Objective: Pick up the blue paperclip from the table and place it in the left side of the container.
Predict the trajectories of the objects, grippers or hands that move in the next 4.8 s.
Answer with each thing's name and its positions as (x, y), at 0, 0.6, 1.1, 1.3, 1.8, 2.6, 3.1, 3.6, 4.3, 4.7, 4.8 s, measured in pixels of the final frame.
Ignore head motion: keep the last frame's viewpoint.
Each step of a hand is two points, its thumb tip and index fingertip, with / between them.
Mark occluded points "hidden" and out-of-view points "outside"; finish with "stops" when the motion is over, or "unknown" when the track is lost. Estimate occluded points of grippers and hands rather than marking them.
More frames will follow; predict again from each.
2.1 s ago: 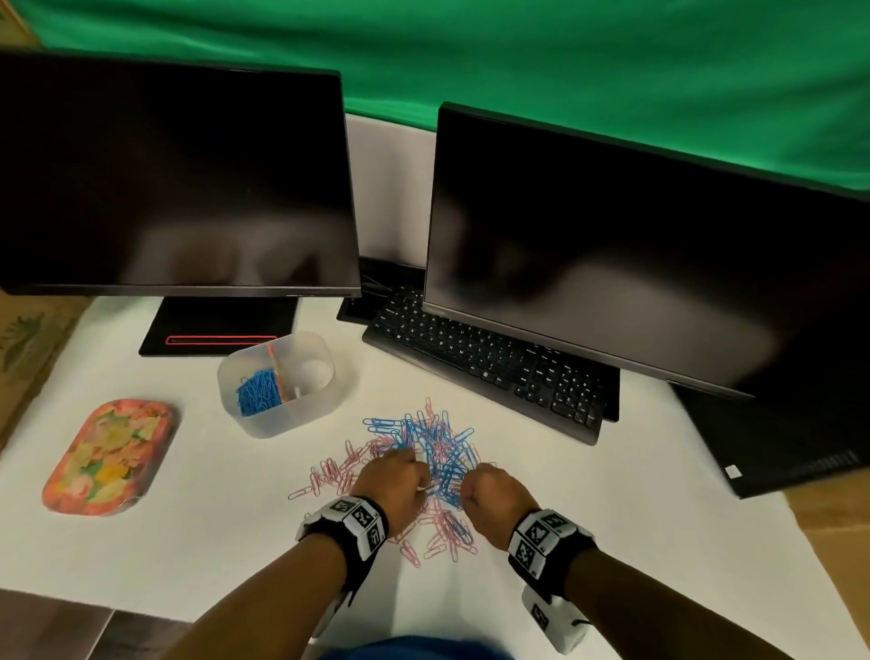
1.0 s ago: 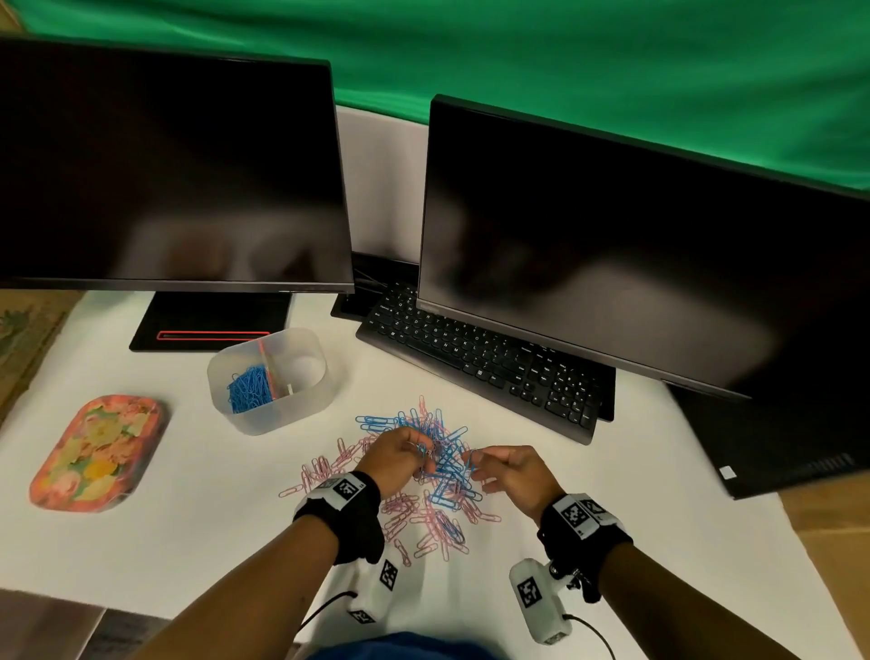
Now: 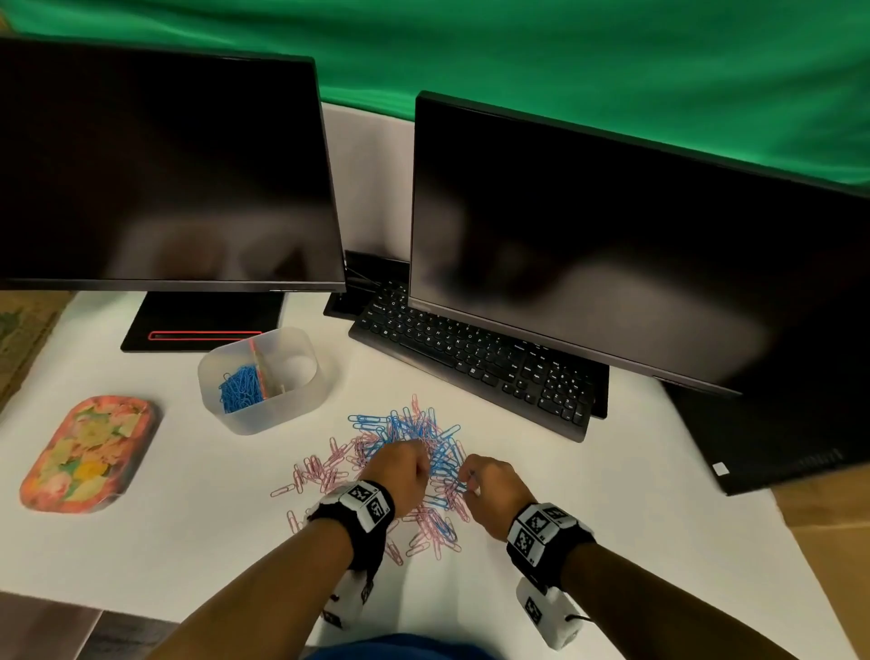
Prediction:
bunch of blue paperclips: hidden (407, 462) hidden hidden hidden (336, 439) (219, 383) hidden hidden hidden hidden
bunch of blue paperclips: hidden (485, 470) (489, 473) (489, 470) (463, 457) (416, 433) (254, 379) hidden hidden hidden hidden
left hand: (418, 469)/(427, 473) (413, 448)/(423, 457) (436, 477)/(435, 481) (430, 496)/(432, 495) (416, 472)/(428, 465) (347, 409)/(353, 421) (219, 356)/(232, 360) (217, 363)/(236, 352) (354, 468)/(363, 468) (367, 464)/(373, 459) (374, 461)/(374, 457)
right hand: (473, 489)/(461, 478) (473, 477)/(465, 484) (481, 462)/(462, 456) (482, 460)/(467, 453) (458, 465)/(454, 465) (401, 422)/(412, 428) (257, 371)/(252, 383) (258, 347)/(254, 359) (412, 486)/(394, 470) (416, 464)/(407, 463) (406, 458)/(390, 448)

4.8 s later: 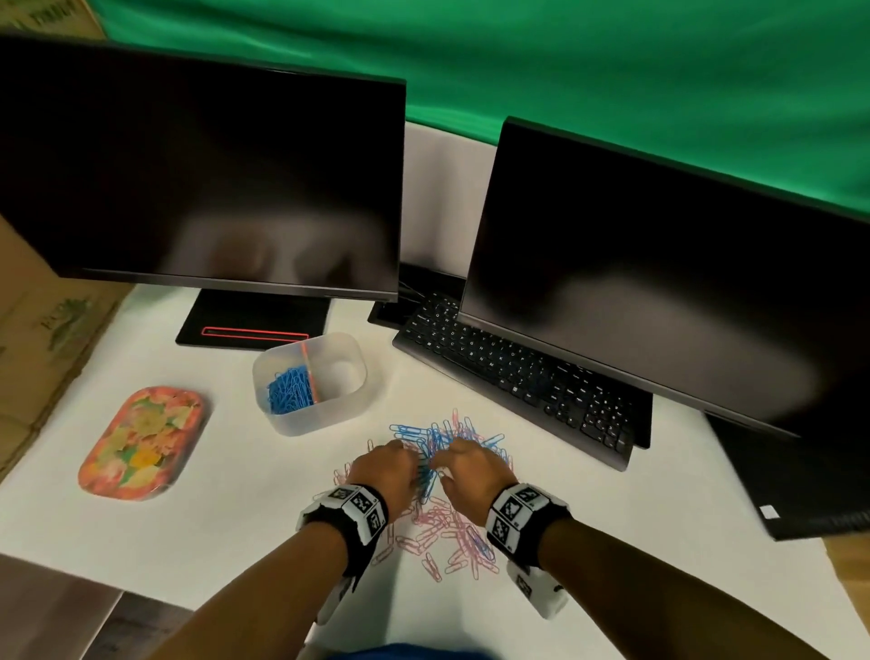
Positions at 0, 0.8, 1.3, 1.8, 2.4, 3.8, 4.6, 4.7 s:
left hand: (416, 473)/(415, 468) (382, 450)/(397, 421) (385, 475)/(393, 471) (387, 462)/(393, 463) (390, 440)/(389, 441) (385, 429)/(382, 430) (377, 437)/(379, 436) (378, 437)/(378, 431)
right hand: (448, 473)/(431, 461) (448, 450)/(437, 439) (424, 471)/(419, 469) (435, 479)/(411, 463) (426, 469)/(414, 468) (443, 489)/(438, 488) (456, 478)/(437, 482) (458, 478)/(438, 480)

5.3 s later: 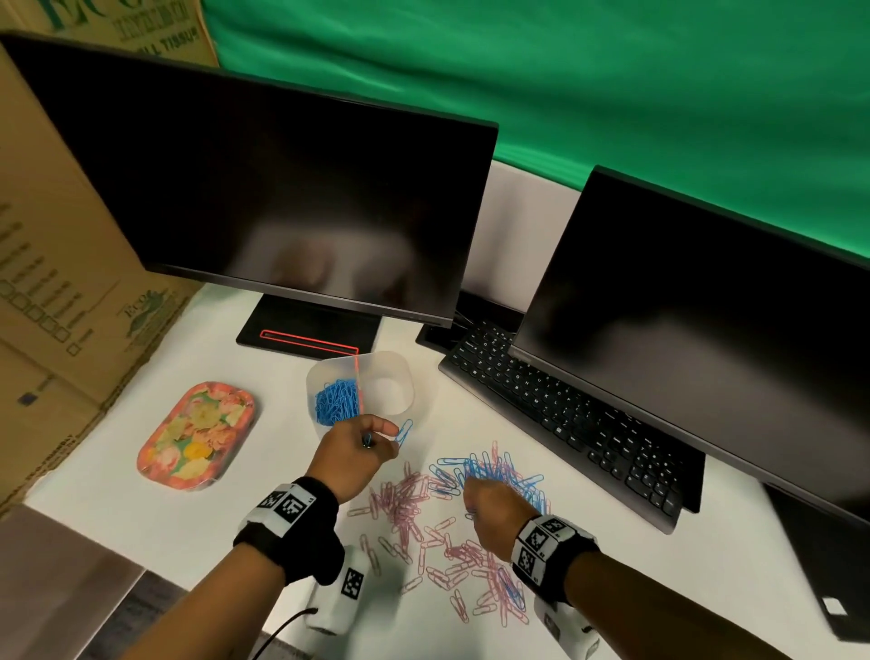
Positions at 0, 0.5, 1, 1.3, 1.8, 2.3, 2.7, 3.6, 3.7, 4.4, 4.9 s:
left hand: (395, 445)/(397, 434) (324, 404)/(331, 401) (313, 383)/(321, 378) (362, 395)/(375, 394) (434, 467)/(451, 457) (423, 468)/(433, 474) (428, 457)/(434, 445) (420, 448)/(438, 449) (423, 449)/(435, 455) (423, 460)/(427, 461) (428, 464)/(437, 465)
right hand: (488, 514)/(471, 507) (383, 407)/(374, 419) (343, 368)/(337, 364) (428, 406)/(415, 406) (530, 507)/(527, 529) (507, 511)/(501, 503) (507, 516)/(495, 504) (470, 496)/(456, 491) (475, 502)/(465, 501) (484, 517)/(462, 496) (488, 521)/(466, 498)

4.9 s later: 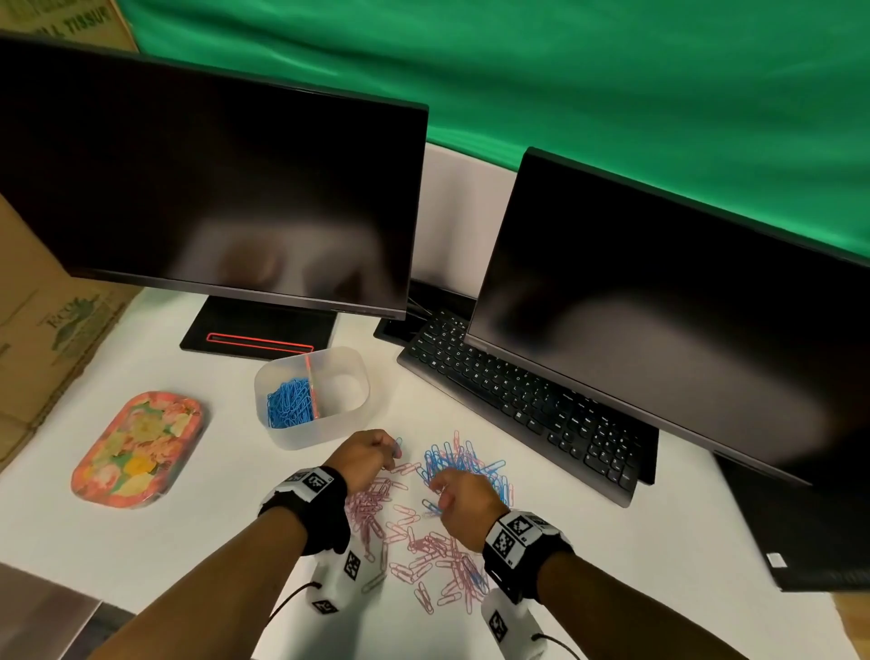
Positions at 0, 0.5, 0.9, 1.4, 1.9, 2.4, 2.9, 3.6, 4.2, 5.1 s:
bunch of blue paperclips: hidden hidden hidden hidden (390, 464) (389, 482) hidden hidden (418, 465) (395, 436)
bunch of blue paperclips: hidden hidden hidden hidden hidden (490, 486) (525, 538) (537, 543) hidden hidden
left hand: (387, 460)/(396, 460) (395, 431)/(394, 450) (419, 469)/(428, 466) (406, 476)/(406, 477) (400, 475)/(410, 471) (403, 465)/(410, 473) (480, 567)/(491, 555) (476, 558)/(480, 558) (455, 481)/(453, 471) (433, 441)/(429, 439)
right hand: (451, 511)/(429, 489) (457, 512)/(444, 477) (475, 498)/(461, 482) (467, 508)/(459, 498) (475, 507)/(453, 501) (470, 493)/(463, 496) (510, 515)/(514, 519) (524, 521)/(524, 523) (464, 500)/(463, 501) (456, 461)/(450, 470)

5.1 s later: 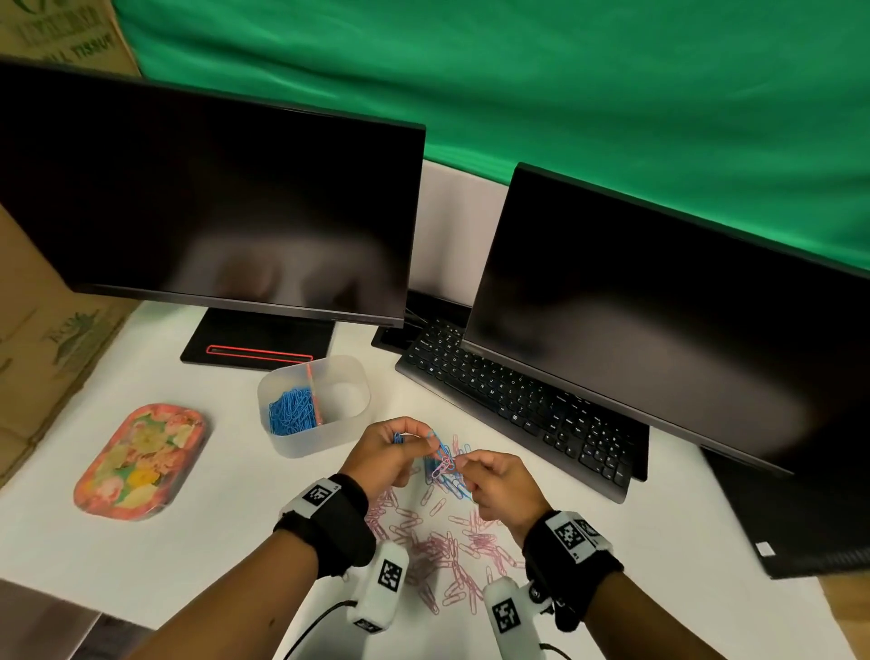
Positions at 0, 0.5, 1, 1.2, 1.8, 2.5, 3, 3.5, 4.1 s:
bunch of blue paperclips: (398, 438) (402, 452) (330, 420) (281, 410) hidden hidden hidden hidden hidden
bunch of blue paperclips: hidden (485, 499) (416, 440) (336, 397) hidden hidden hidden hidden hidden
left hand: (435, 442)/(431, 440) (436, 455)/(431, 454) (329, 391)/(342, 400) (279, 369)/(297, 383) (313, 387)/(320, 386) (415, 480)/(429, 474) (409, 495)/(413, 499) (406, 481)/(405, 463) (402, 462)/(406, 465)
right hand: (458, 461)/(452, 470) (466, 471)/(456, 483) (401, 419)/(393, 422) (326, 377)/(317, 385) (403, 404)/(392, 404) (492, 510)/(478, 492) (459, 488)/(439, 467) (447, 475)/(448, 476) (470, 465)/(478, 466)

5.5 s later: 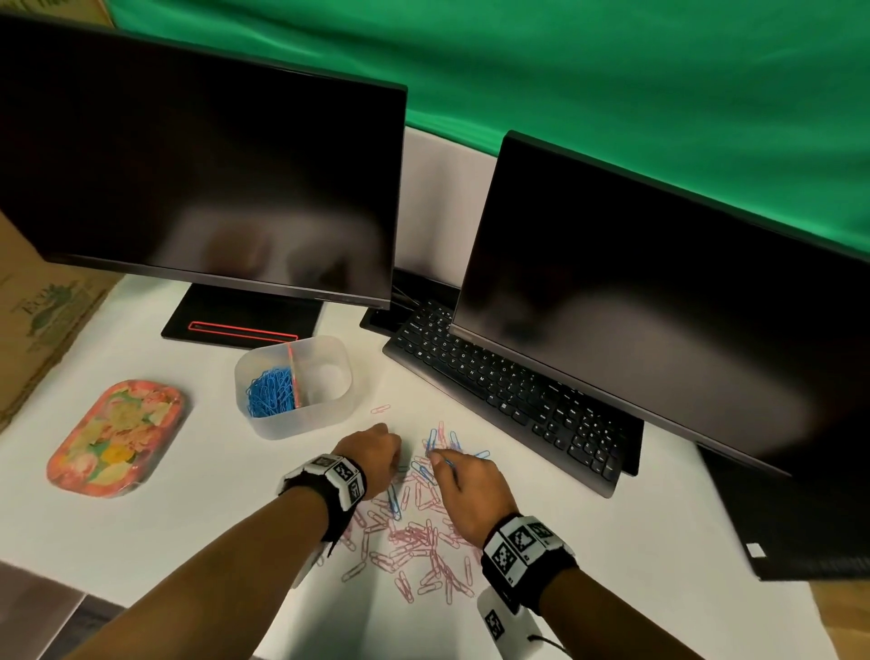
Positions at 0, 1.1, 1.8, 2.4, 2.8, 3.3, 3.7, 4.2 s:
bunch of blue paperclips: hidden hidden (363, 446) (316, 425) (240, 380) hidden hidden hidden
bunch of blue paperclips: hidden hidden hidden (385, 435) (293, 385) hidden hidden hidden
left hand: (394, 462)/(394, 461) (393, 503)/(395, 503) (389, 461)/(380, 458) (327, 413)/(343, 402) (248, 347)/(260, 357) (284, 354)/(291, 353) (413, 444)/(423, 445) (426, 455)/(422, 454)
right hand: (436, 454)/(431, 464) (436, 471)/(433, 469) (417, 467)/(418, 468) (367, 419)/(363, 408) (282, 381)/(272, 369) (368, 372)/(352, 369) (497, 458)/(480, 464) (466, 491)/(477, 475)

